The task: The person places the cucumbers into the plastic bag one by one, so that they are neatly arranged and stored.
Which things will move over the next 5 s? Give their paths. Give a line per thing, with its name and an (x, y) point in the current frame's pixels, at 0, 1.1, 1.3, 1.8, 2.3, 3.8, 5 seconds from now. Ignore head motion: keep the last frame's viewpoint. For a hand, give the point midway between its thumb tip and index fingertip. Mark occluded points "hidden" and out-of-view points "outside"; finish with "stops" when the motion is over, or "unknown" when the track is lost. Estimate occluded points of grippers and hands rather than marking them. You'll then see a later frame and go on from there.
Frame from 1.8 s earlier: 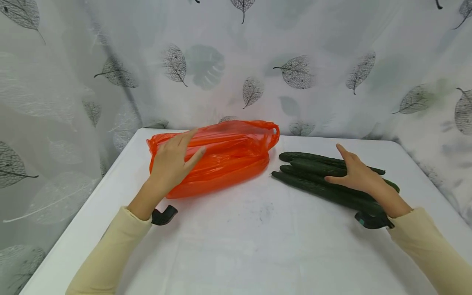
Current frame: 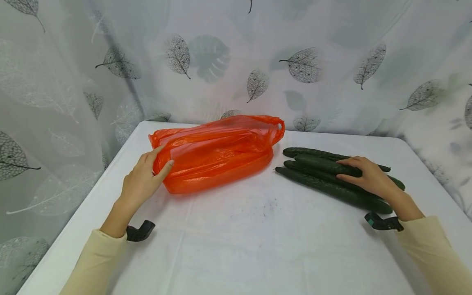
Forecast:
dark green cucumber: (347, 170) (346, 168) (343, 169) (336, 164) (324, 155) (287, 144) (254, 142)
right hand: (341, 171) (338, 167) (332, 168) (323, 163) (315, 156) (278, 147) (247, 146)

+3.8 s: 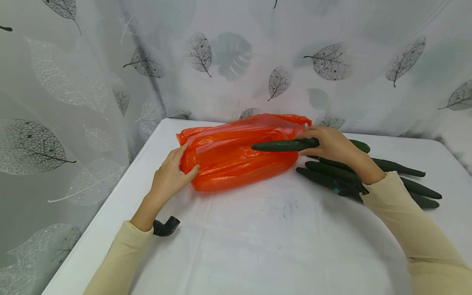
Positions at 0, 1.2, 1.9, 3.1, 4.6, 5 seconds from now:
dark green cucumber: (311, 145) (276, 142) (260, 144) (244, 152) (246, 165) (246, 167)
right hand: (301, 147) (268, 145) (253, 147) (240, 156) (243, 167) (244, 170)

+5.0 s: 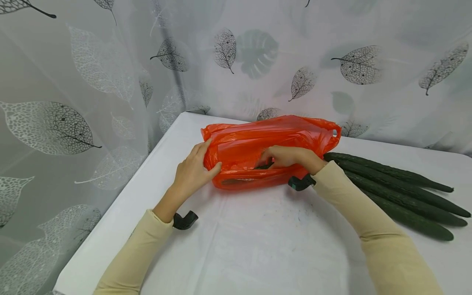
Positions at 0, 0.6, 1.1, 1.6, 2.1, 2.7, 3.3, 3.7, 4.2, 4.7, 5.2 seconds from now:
right hand: (261, 170) (263, 169) (272, 161) (283, 155) (297, 154) (322, 153) (343, 158) (355, 161) (362, 172) (364, 178) (366, 183)

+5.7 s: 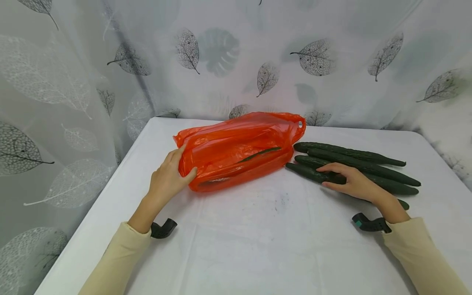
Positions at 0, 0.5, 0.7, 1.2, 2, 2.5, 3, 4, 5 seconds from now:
dark green cucumber: (346, 184) (347, 184) (346, 185) (346, 185) (344, 180) (340, 173) (334, 165) (308, 148) (279, 143)
right hand: (323, 178) (320, 180) (321, 181) (324, 181) (322, 178) (319, 171) (317, 164) (291, 151) (265, 146)

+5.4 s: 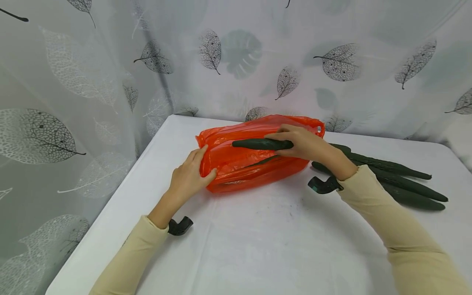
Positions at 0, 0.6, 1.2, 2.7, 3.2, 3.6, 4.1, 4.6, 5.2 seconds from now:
dark green cucumber: (292, 145) (274, 147) (262, 150) (251, 147) (251, 151) (252, 154) (253, 159) (255, 161) (257, 160)
right hand: (274, 146) (257, 150) (246, 155) (238, 153) (240, 156) (241, 160) (243, 163) (246, 162) (255, 157)

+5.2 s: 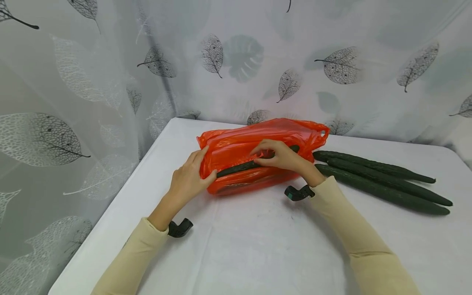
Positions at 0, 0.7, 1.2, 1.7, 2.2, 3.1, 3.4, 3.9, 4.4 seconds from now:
dark green cucumber: (381, 190) (381, 190) (381, 190) (381, 190) (380, 186) (384, 199) (385, 202) (382, 199) (379, 187)
right hand: (255, 159) (288, 150) (320, 155) (339, 169) (351, 178) (353, 191) (350, 195) (349, 188) (347, 180)

